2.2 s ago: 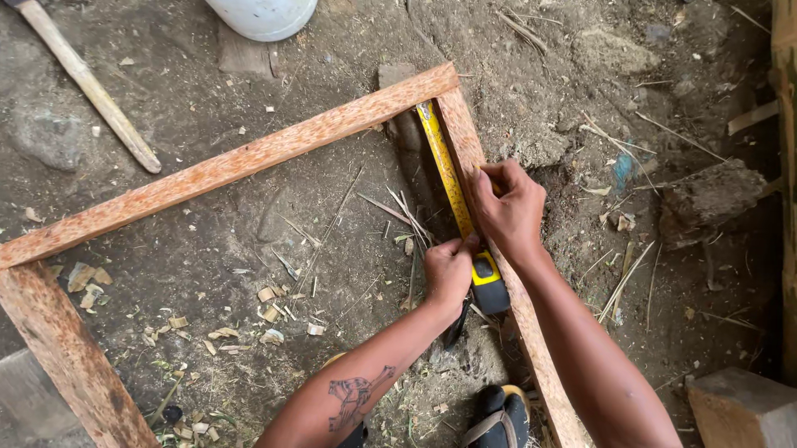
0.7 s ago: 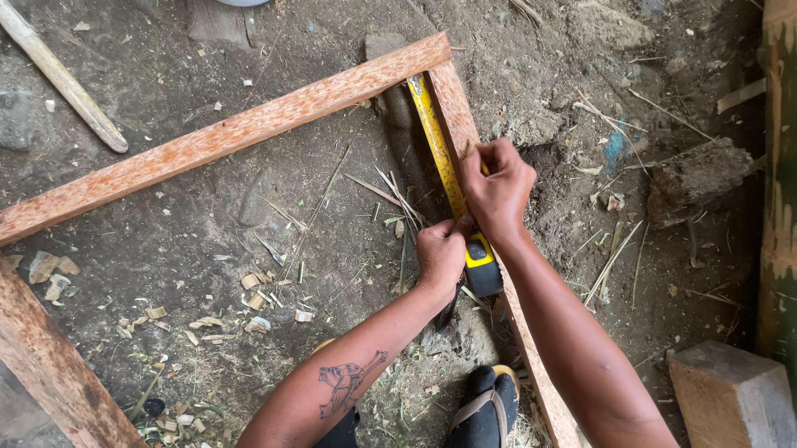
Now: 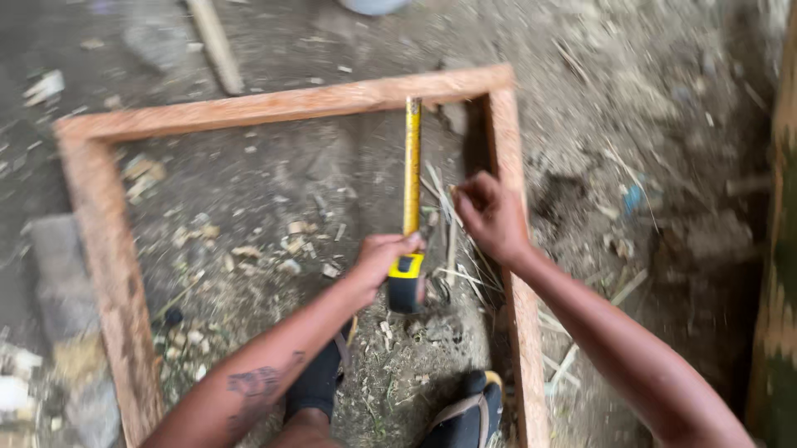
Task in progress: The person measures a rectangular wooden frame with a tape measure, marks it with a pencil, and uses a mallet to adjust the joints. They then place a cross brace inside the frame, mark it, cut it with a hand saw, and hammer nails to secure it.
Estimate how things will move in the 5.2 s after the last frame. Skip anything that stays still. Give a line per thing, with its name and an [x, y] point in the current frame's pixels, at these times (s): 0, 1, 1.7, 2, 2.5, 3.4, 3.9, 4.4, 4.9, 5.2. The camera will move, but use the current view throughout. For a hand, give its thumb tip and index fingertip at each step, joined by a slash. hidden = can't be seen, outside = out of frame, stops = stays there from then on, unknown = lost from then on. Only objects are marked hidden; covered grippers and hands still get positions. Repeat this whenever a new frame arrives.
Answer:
yellow and black tape measure: [405, 280] [211, 293] [188, 306] [187, 307] [191, 308] [164, 320] [312, 228] [476, 361] outside outside
short yellow pencil: [455, 190] [137, 198] hidden hidden hidden hidden [294, 188] [483, 363] outside outside
left hand: [416, 241]/[421, 248] [153, 256]/[159, 266] [146, 258]/[155, 268] [144, 259]/[151, 271] [150, 261]/[158, 271] [161, 261]/[196, 275] [275, 180]/[294, 191] [443, 261]/[441, 267] outside outside
right hand: [457, 195]/[459, 196] [135, 203]/[147, 201] [88, 180]/[93, 191] [86, 177]/[91, 195] [86, 186]/[89, 196] [78, 123]/[79, 122] [279, 188]/[296, 191] [428, 387]/[482, 382] outside outside

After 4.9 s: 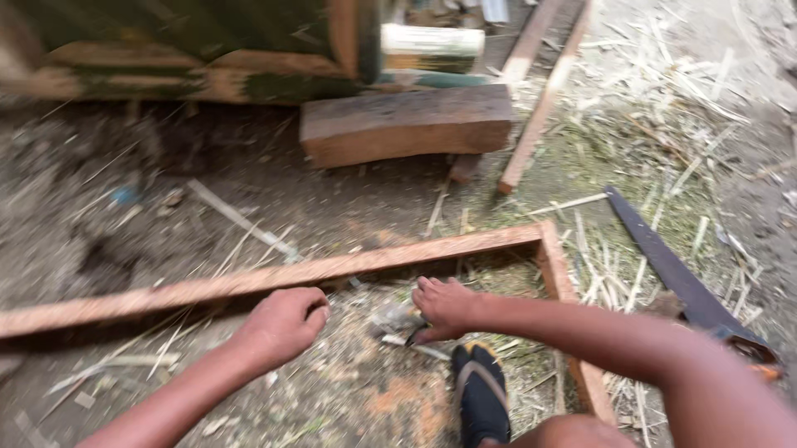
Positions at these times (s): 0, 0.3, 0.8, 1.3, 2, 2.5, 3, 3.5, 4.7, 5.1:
yellow and black tape measure: [428, 343] [531, 341] [531, 341] [531, 341] [531, 341] [531, 341] [531, 341] [531, 341] hidden hidden
short yellow pencil: [406, 262] [511, 223] [534, 166] hidden hidden hidden hidden outside hidden hidden
long wooden slat: [545, 97] [545, 97] [569, 100] [573, 178] [645, 253] [641, 334] [670, 423] outside outside outside
left hand: [327, 312]/[324, 310] [476, 228]/[474, 230] [500, 209]/[500, 212] [559, 224]/[551, 238] [576, 373]/[560, 374] [566, 370]/[555, 364] [585, 422]/[586, 395] [538, 353]/[549, 349] [542, 372]/[554, 366] [536, 367]/[561, 366]
right hand: [419, 329]/[423, 296] [499, 219]/[492, 234] [515, 174]/[521, 173] [537, 299]/[516, 293] [549, 408]/[558, 414] outside outside outside outside outside

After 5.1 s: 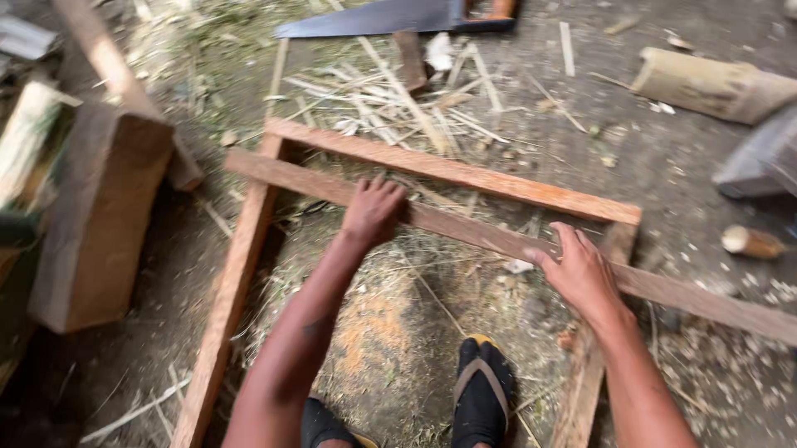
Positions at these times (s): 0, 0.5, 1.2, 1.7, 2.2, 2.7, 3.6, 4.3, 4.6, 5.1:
yellow and black tape measure: hidden [384, 212] [452, 95] [437, 75] stops
long wooden slat: [498, 240] [489, 257] [520, 253] [505, 261] [498, 267] [507, 273] [522, 278] [559, 297] [583, 301] [557, 299]
left hand: [392, 214]/[401, 191] [385, 225]/[359, 205] [433, 244]/[426, 219] [417, 244]/[420, 224] [443, 261]/[447, 250] [446, 266]/[449, 253] [437, 264]/[442, 253] [533, 301]/[535, 276] [541, 295]/[540, 277] [540, 294]/[535, 281]
right hand: [537, 257]/[557, 232] [513, 282]/[526, 258] [563, 232]/[554, 220] [566, 313]/[568, 270] [615, 320]/[613, 282] [615, 327]/[613, 290] [606, 325]/[606, 289] [637, 271]/[636, 275] [619, 276]/[612, 268] [605, 281]/[601, 282]

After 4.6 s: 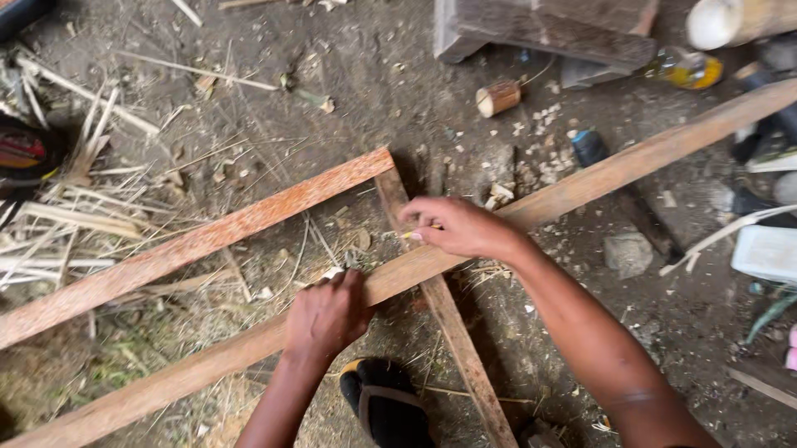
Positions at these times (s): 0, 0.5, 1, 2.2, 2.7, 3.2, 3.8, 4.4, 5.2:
short yellow pencil: [406, 235] [414, 234] [414, 235] hidden [239, 171] [215, 147] [188, 119] stops
long wooden slat: [405, 271] [383, 287] [381, 287] [312, 311] [314, 295] [250, 322] [302, 298] [409, 330] [421, 317]
hand saw with orange and black handle: [19, 12] [19, 12] [19, 12] [19, 12] [19, 12] [19, 12] outside [492, 446] outside
left hand: [365, 300]/[354, 280] [364, 296]/[354, 283] [365, 300]/[354, 282] [346, 304]/[340, 269] [324, 306]/[302, 275] [330, 307]/[309, 292] [332, 307]/[311, 291] [398, 339]/[377, 333] [436, 309]/[403, 313]
right hand: [414, 234]/[406, 222] [410, 238]/[409, 237] [416, 241]/[408, 241] [423, 199]/[415, 185] [257, 174]/[248, 163] [90, 58]/[56, 16] [135, 103]/[169, 90] outside outside

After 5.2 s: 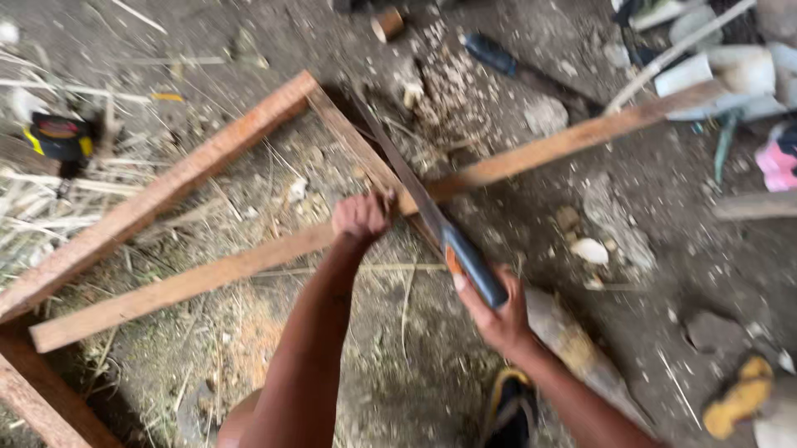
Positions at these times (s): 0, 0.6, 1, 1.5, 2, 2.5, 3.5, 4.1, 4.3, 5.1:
long wooden slat: [386, 212] [401, 211] [402, 212] [403, 213] [409, 205] [407, 211] [396, 207] stops
hand saw with orange and black handle: [430, 212] [422, 219] [448, 293] [450, 305] [450, 302] [448, 305] [456, 334] [426, 238] [420, 224] [408, 214]
left hand: [393, 198]/[372, 215] [401, 201]/[370, 225] [399, 200]/[370, 227] [399, 202]/[375, 225] [402, 199]/[378, 219] [400, 202]/[375, 222] [399, 199]/[370, 227] [397, 201]/[373, 222] [398, 194]/[380, 185] [397, 193]/[381, 159]
right hand: [462, 283]/[468, 291] [441, 298]/[444, 295] [469, 378]/[475, 375] [465, 370]/[467, 355] [467, 380]/[473, 363] [460, 378]/[465, 356] [468, 402]/[471, 386] [437, 317]/[437, 317] [434, 312]/[436, 314] [418, 296]/[419, 298]

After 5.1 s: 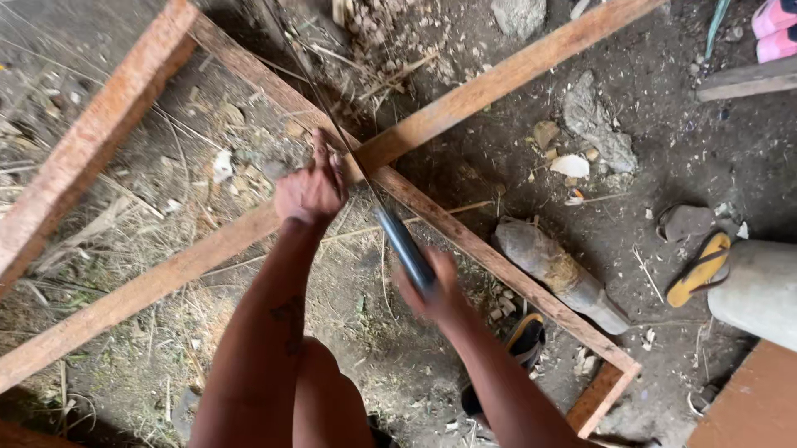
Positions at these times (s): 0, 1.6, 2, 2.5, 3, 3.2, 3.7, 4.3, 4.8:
long wooden slat: [342, 171] [344, 169] [347, 170] [343, 171] [337, 165] [341, 168] [344, 161] [165, 274] [157, 300]
hand saw with orange and black handle: [364, 177] [352, 142] [368, 168] [368, 165] [366, 159] [405, 234] [412, 236] [399, 135] [227, 153]
left hand: [344, 149]/[314, 108] [346, 161]/[320, 128] [347, 162]/[316, 131] [344, 164]/[317, 131] [341, 158]/[316, 124] [339, 157]/[313, 122] [341, 149]/[314, 116] [336, 148]/[302, 115] [280, 200]/[285, 184]
right hand: [393, 271]/[395, 271] [391, 248]/[394, 244] [402, 266]/[403, 260] [421, 274]/[420, 278] [410, 267]/[414, 268] [433, 322]/[435, 317] [451, 330]/[453, 325] [439, 240]/[443, 236] [340, 239]/[349, 230]

